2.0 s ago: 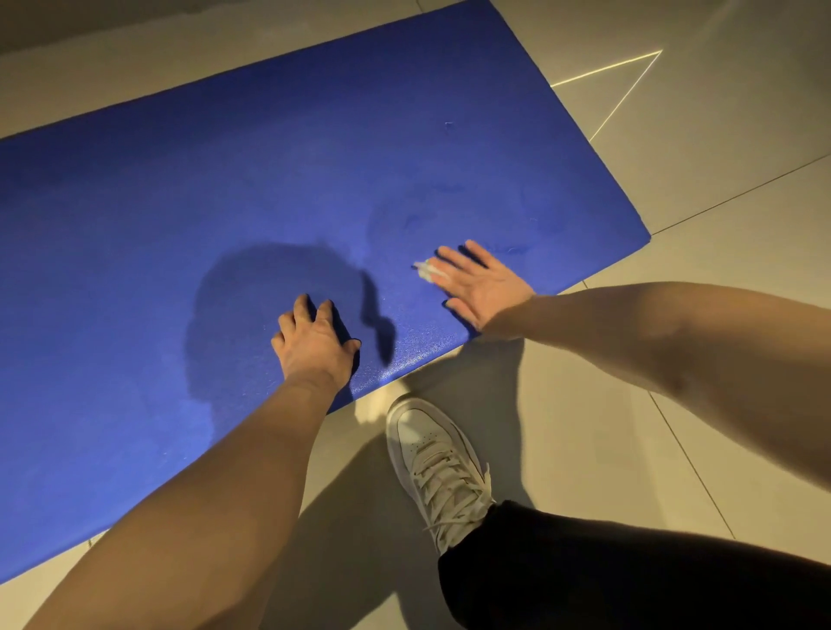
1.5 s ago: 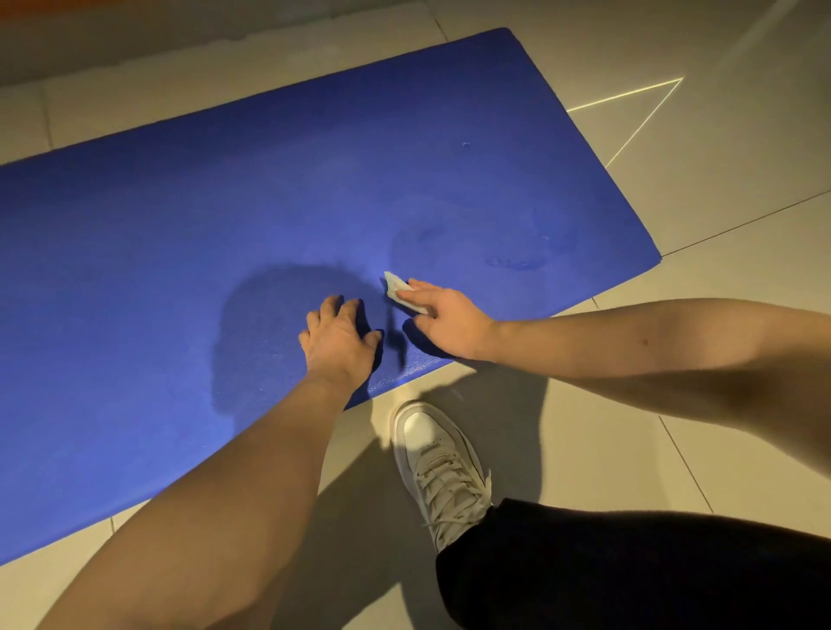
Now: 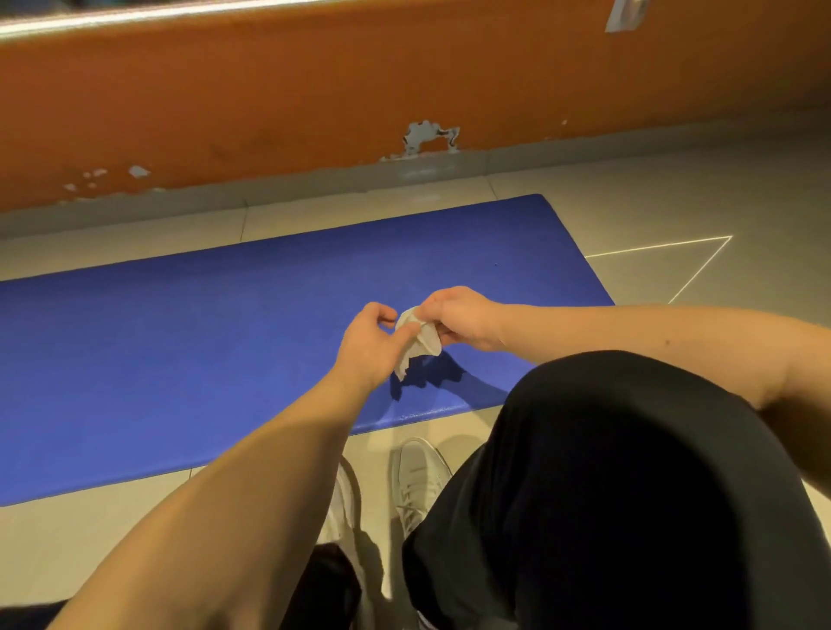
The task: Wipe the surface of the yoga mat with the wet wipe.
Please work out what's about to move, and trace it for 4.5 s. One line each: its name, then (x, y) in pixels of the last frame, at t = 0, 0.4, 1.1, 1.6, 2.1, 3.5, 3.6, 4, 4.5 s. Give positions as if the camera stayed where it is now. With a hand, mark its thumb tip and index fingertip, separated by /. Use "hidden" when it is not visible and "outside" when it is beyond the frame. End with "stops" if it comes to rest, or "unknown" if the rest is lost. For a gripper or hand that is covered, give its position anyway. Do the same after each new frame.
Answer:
white wet wipe: (418, 340) (449, 332) (478, 362) (487, 356) (466, 372) (457, 383) (469, 381) (501, 371) (459, 360)
left hand: (415, 320)/(397, 317) (417, 321)/(425, 324) (460, 351)/(460, 359) (450, 366)/(438, 353) (449, 389)/(427, 354) (436, 388)/(403, 352) stops
right hand: (415, 316)/(417, 325) (447, 293)/(453, 304) (485, 353)/(479, 343) (492, 357)/(493, 357) (455, 403)/(455, 373) (474, 412)/(456, 386) (484, 406)/(465, 378) (510, 398)/(497, 377) (448, 399)/(447, 367)

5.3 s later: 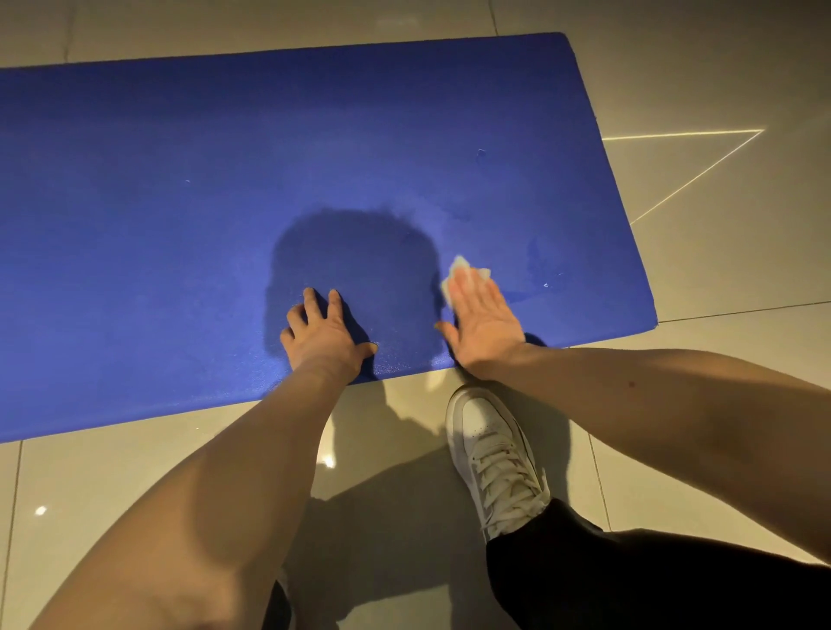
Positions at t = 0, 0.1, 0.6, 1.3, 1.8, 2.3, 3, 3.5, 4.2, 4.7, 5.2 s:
white wet wipe: (464, 278) (476, 276) (449, 261) (445, 228) (400, 217) (338, 228) (362, 186) (331, 187) (340, 158) (339, 127) (370, 95)
left hand: (375, 342)/(331, 288) (376, 342)/(332, 287) (342, 326)/(311, 287) (329, 295)/(299, 261) (314, 283)/(286, 252) (304, 266)/(278, 236) (308, 257)/(283, 228) (304, 237)/(276, 208) (304, 210)/(276, 180) (303, 183)/(275, 156) (307, 167)/(278, 137)
right hand: (437, 318)/(454, 272) (443, 309)/(469, 270) (427, 304)/(437, 258) (412, 266)/(438, 223) (385, 263)/(394, 212) (333, 279)/(332, 236) (354, 231)/(358, 188) (318, 236)/(324, 192) (326, 205)/(330, 165) (317, 165)/(336, 129) (335, 127)/(365, 97)

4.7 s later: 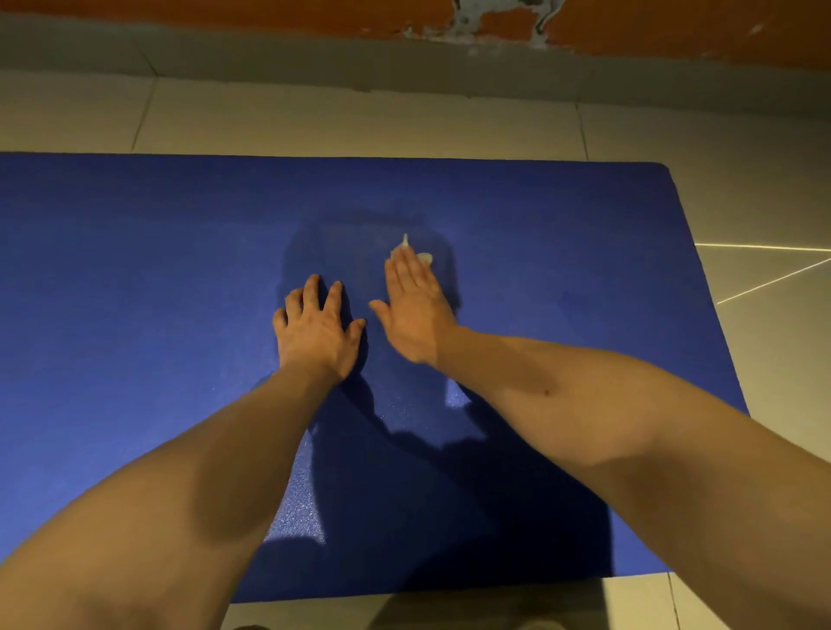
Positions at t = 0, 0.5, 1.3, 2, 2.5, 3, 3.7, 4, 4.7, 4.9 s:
white wet wipe: (409, 255) (447, 221) (408, 188) (444, 158) (455, 174) (500, 186) (473, 216) (507, 217) (513, 240) (503, 249)
left hand: (360, 316)/(333, 279) (366, 295)/(339, 256) (384, 284)/(347, 243) (383, 283)/(347, 241) (384, 283)/(347, 242) (383, 284)/(346, 243) (382, 300)/(350, 260) (391, 314)/(360, 274) (413, 360)/(384, 311) (417, 367)/(386, 317)
right hand: (379, 295)/(404, 254) (403, 252)/(440, 219) (392, 229)/(401, 191) (415, 188)/(440, 157) (411, 202)/(447, 178) (451, 207)/(492, 187) (426, 246)/(469, 218) (476, 253)/(501, 217) (489, 276)/(513, 240) (465, 282)/(496, 248)

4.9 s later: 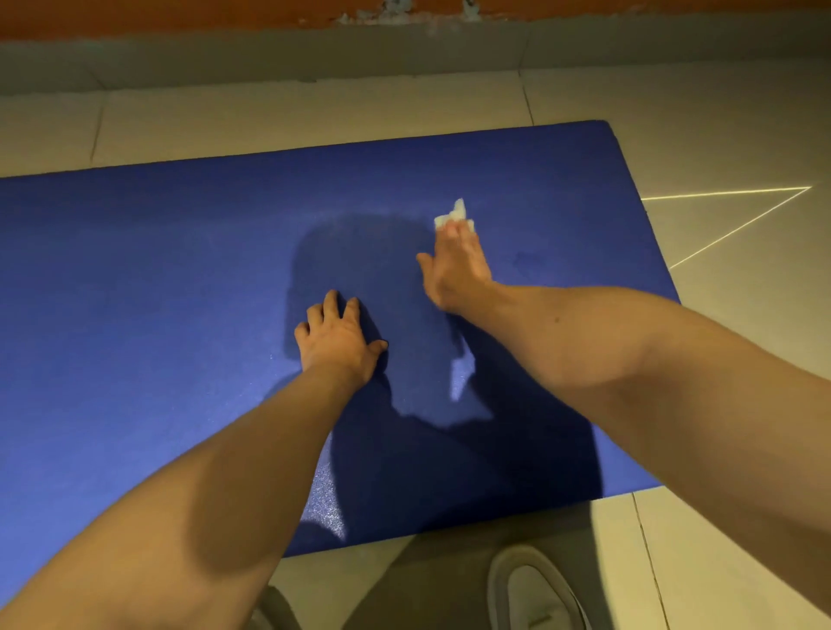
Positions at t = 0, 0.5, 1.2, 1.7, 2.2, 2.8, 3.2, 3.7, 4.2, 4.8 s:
white wet wipe: (454, 218) (473, 236) (486, 257) (464, 286) (430, 326) (427, 362) (502, 339) (530, 345) (467, 398) (469, 424)
left hand: (384, 338)/(351, 295) (391, 362)/(357, 303) (389, 371)/(358, 317) (388, 392)/(357, 339) (388, 409)/(355, 352) (390, 427)/(358, 367) (389, 446)/(357, 385) (393, 455)/(361, 395) (399, 463)/(366, 406) (411, 479)/(377, 425)
right hand: (423, 254)/(449, 219) (454, 273)/(471, 238) (461, 291)/(482, 257) (450, 329)/(464, 285) (412, 377)/(423, 325) (417, 413)/(426, 364) (464, 380)/(496, 340) (499, 391)/(526, 348) (460, 456)/(471, 401) (462, 482)/(473, 425)

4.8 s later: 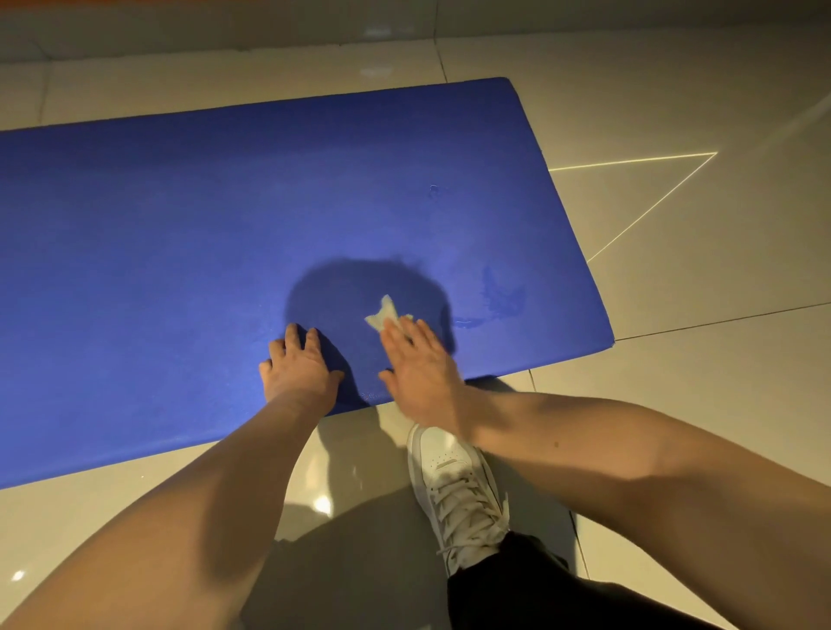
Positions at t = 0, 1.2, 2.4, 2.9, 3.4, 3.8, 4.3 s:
white wet wipe: (386, 317) (405, 345) (412, 359) (448, 358) (454, 351) (479, 337) (469, 334)
left hand: (339, 368)/(309, 326) (383, 375)/(357, 328) (414, 343)/(409, 348) (430, 342)/(426, 346) (388, 350)/(379, 324) (393, 376)/(372, 320) (388, 364)/(370, 315)
right hand: (382, 365)/(390, 319) (425, 372)/(411, 354) (413, 354)/(413, 353) (473, 344)/(476, 345) (421, 390)/(429, 355) (456, 369)/(465, 328) (452, 372)/(452, 342)

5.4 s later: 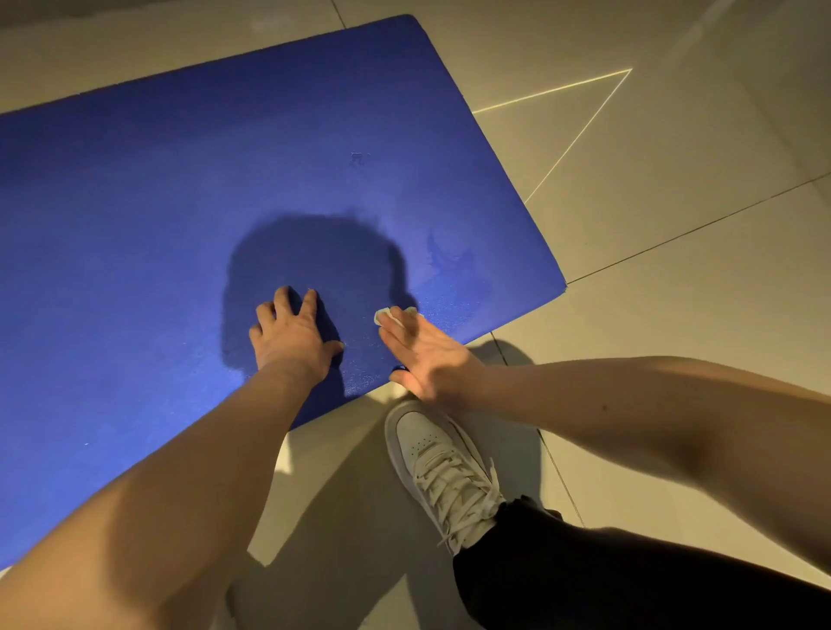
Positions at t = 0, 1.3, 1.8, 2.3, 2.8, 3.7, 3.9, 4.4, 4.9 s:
white wet wipe: (392, 316) (361, 244) (339, 228) (344, 195) (362, 154) (286, 154) (333, 110) (292, 115) (268, 113)
left hand: (341, 340)/(309, 288) (312, 276)/(277, 234) (307, 267)/(272, 227) (291, 253)/(258, 219) (280, 239)/(249, 206) (262, 213)/(227, 180) (261, 213)/(228, 180) (257, 206)/(222, 173) (256, 193)/(220, 162)
right hand: (390, 370)/(384, 324) (366, 291)/(362, 248) (329, 271)/(337, 236) (324, 241)/(341, 199) (336, 188)/(360, 152) (285, 194)/(285, 154) (319, 145)/(332, 110) (291, 150)/(293, 112) (265, 150)/(270, 115)

